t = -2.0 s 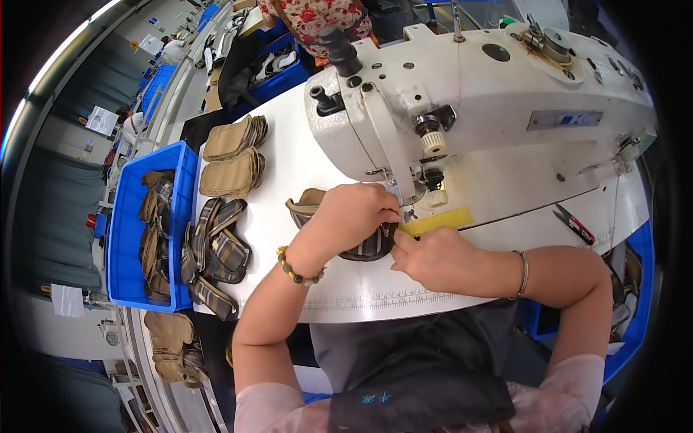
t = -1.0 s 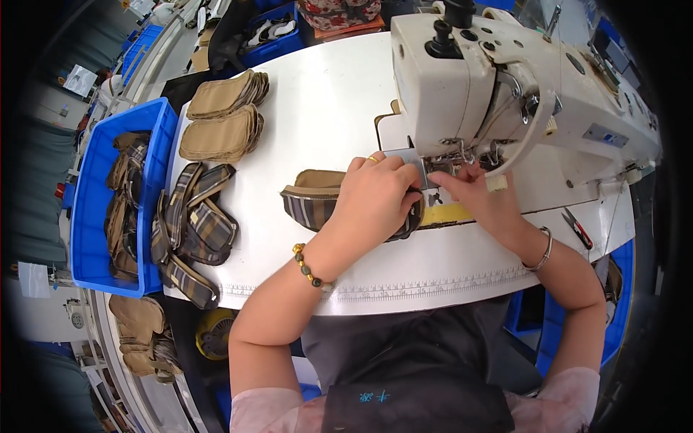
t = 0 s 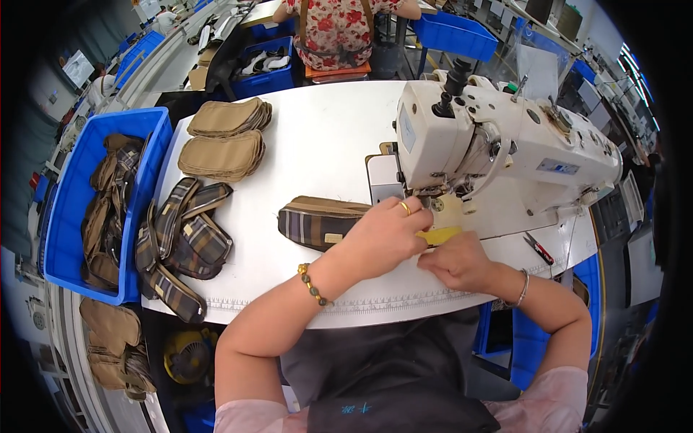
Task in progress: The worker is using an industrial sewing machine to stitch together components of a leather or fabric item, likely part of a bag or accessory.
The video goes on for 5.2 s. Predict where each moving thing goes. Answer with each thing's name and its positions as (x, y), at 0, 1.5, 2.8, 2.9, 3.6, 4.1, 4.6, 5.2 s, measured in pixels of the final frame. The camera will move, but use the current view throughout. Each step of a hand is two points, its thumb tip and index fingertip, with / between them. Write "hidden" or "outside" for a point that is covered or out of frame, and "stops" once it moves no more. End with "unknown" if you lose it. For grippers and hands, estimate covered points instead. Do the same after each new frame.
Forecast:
left hand: (414, 248)/(414, 246) (407, 202)/(406, 202) (407, 200)/(407, 201) (408, 201)/(407, 202) (409, 204)/(408, 203) (409, 202)/(408, 202) (409, 203)/(405, 210) (410, 203)/(408, 204)
right hand: (427, 265)/(424, 265) (422, 204)/(440, 225) (425, 208)/(433, 218) (424, 208)/(433, 218) (420, 206)/(436, 222) (424, 211)/(432, 218) (426, 204)/(444, 224) (424, 208)/(436, 221)

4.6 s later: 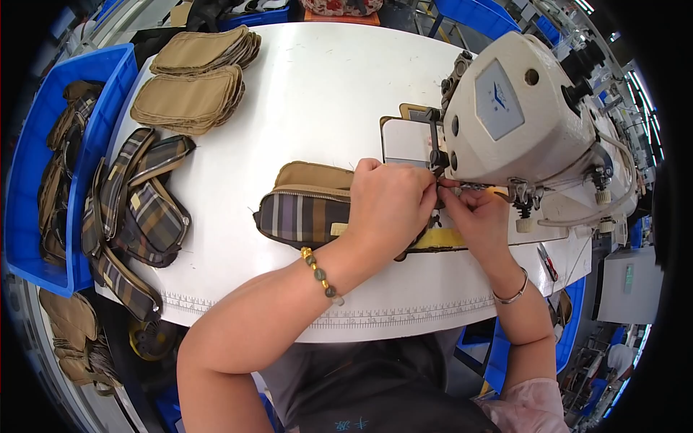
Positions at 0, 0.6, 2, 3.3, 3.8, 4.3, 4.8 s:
plaid zippered pouch piece: (334, 219) (334, 219) (334, 219) (334, 219) (330, 223) (334, 248) (343, 234)
tan oval fabric panel: (330, 179) (330, 179) (330, 179) (330, 179) (344, 198) (347, 203) (347, 207)
left hand: (428, 187)/(422, 195) (430, 188)/(426, 188) (410, 189)/(448, 176) (466, 239)/(477, 235) (400, 216)/(369, 191) (394, 224)/(380, 214) (407, 206)/(396, 201)
right hand: (445, 190)/(461, 218) (441, 195)/(451, 212) (438, 245)/(441, 241) (423, 218)/(418, 199) (420, 246)/(421, 240) (422, 244)/(424, 241) (414, 253)/(418, 248)

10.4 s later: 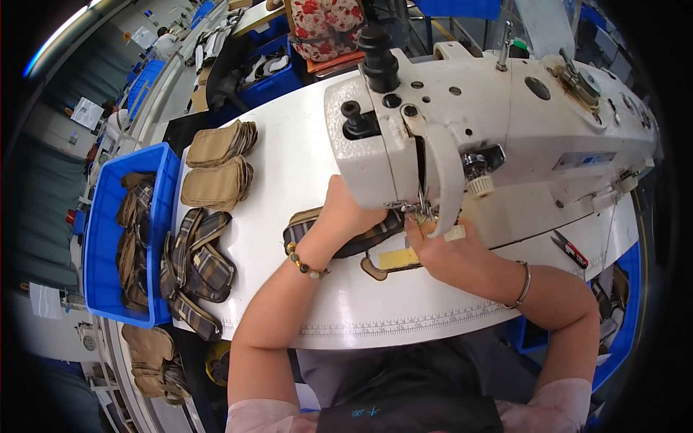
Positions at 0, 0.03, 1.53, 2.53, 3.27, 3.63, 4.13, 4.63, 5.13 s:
plaid zippered pouch piece: (346, 232) (347, 232) (347, 228) (345, 239) (356, 275) (362, 275) (370, 278) (376, 281) (383, 281)
tan oval fabric panel: (344, 220) (345, 220) (335, 211) (330, 229) (343, 259) (351, 275) (346, 283) (358, 279) (368, 287)
left hand: (381, 197)/(391, 184) (382, 196)/(392, 184) (390, 226)/(398, 210) (386, 222)/(391, 204) (390, 223)/(383, 209) (397, 217)/(376, 212) (396, 215)/(374, 204) (386, 213)/(374, 201) (381, 233)/(382, 218)
right hand: (427, 241)/(412, 215) (427, 240)/(411, 214) (435, 219)/(413, 212) (422, 247)/(404, 225) (420, 252)/(407, 235) (416, 261)/(411, 248) (412, 267)/(417, 262) (413, 279)/(420, 272) (415, 300)/(421, 293)

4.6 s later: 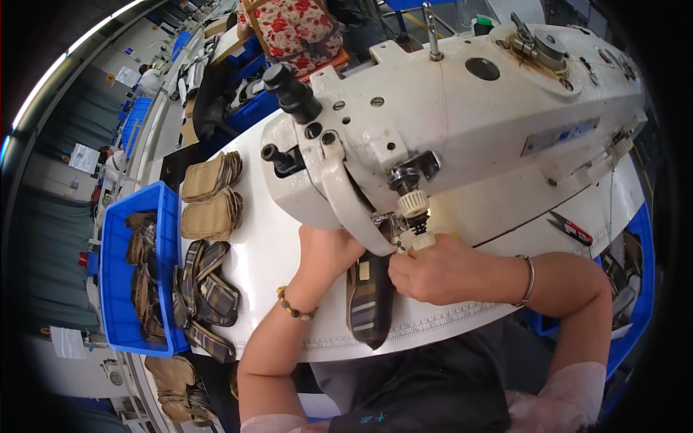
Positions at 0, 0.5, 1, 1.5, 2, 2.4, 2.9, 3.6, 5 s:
plaid zippered pouch piece: (370, 290) (376, 289) (380, 283) (379, 278) (383, 266) (381, 246) (378, 230) (382, 219) (372, 224)
tan oval fabric panel: (353, 290) (363, 296) hidden hidden hidden hidden (370, 238) hidden (375, 247)
left hand: (373, 222)/(359, 212) (368, 243)/(366, 228) (377, 267)/(385, 239) (374, 275)/(390, 248) (379, 262)/(386, 235) (380, 255)/(385, 229) (399, 292)/(400, 248) (402, 261)/(406, 247) (389, 259)/(396, 243)
right hand: (407, 283)/(413, 276) (412, 303)/(417, 295) (418, 302)/(422, 295) (414, 293)/(417, 284) (417, 286)/(417, 273) (418, 279)/(411, 261) (428, 269)/(420, 257) (429, 261)/(421, 254) (428, 254)/(428, 249)

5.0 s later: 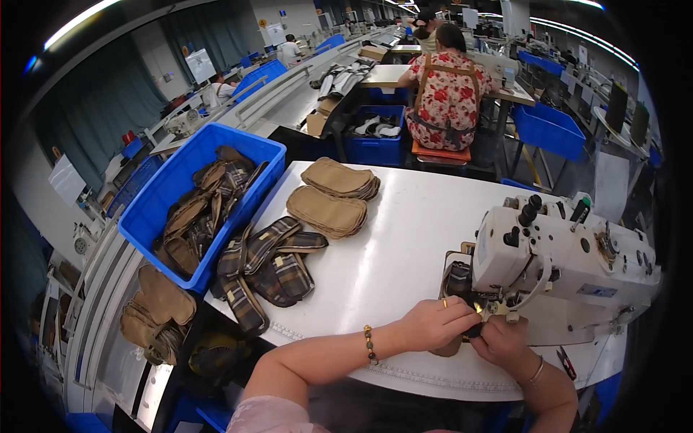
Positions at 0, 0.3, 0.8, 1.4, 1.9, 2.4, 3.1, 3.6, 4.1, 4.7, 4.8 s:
plaid zippered pouch piece: (459, 298) (460, 298) (459, 299) (457, 298) (457, 302) (452, 311) (445, 313) (446, 315) (449, 312) stops
tan oval fabric panel: (450, 314) (450, 318) (450, 318) (450, 318) (451, 321) (447, 326) (444, 327) (442, 328) (442, 318) (441, 306) (440, 307)
left hand: (460, 326)/(476, 317) (452, 326)/(474, 313) (454, 327)/(476, 317) (447, 326)/(470, 315) (455, 330)/(470, 317) (452, 348)/(465, 327) (439, 345)/(447, 331) (431, 339)/(454, 322) (441, 335)/(461, 325) (446, 339)/(464, 327) (446, 340)/(464, 327)
right hand: (475, 338)/(481, 333) (470, 338)/(483, 343) (470, 322)/(486, 328) (467, 337)/(480, 340) (466, 331)/(483, 336) (464, 340)/(470, 341) (443, 345)/(452, 344) (454, 342)/(461, 338) (465, 345)/(468, 343) (470, 348)/(474, 347) (469, 348)/(473, 347)

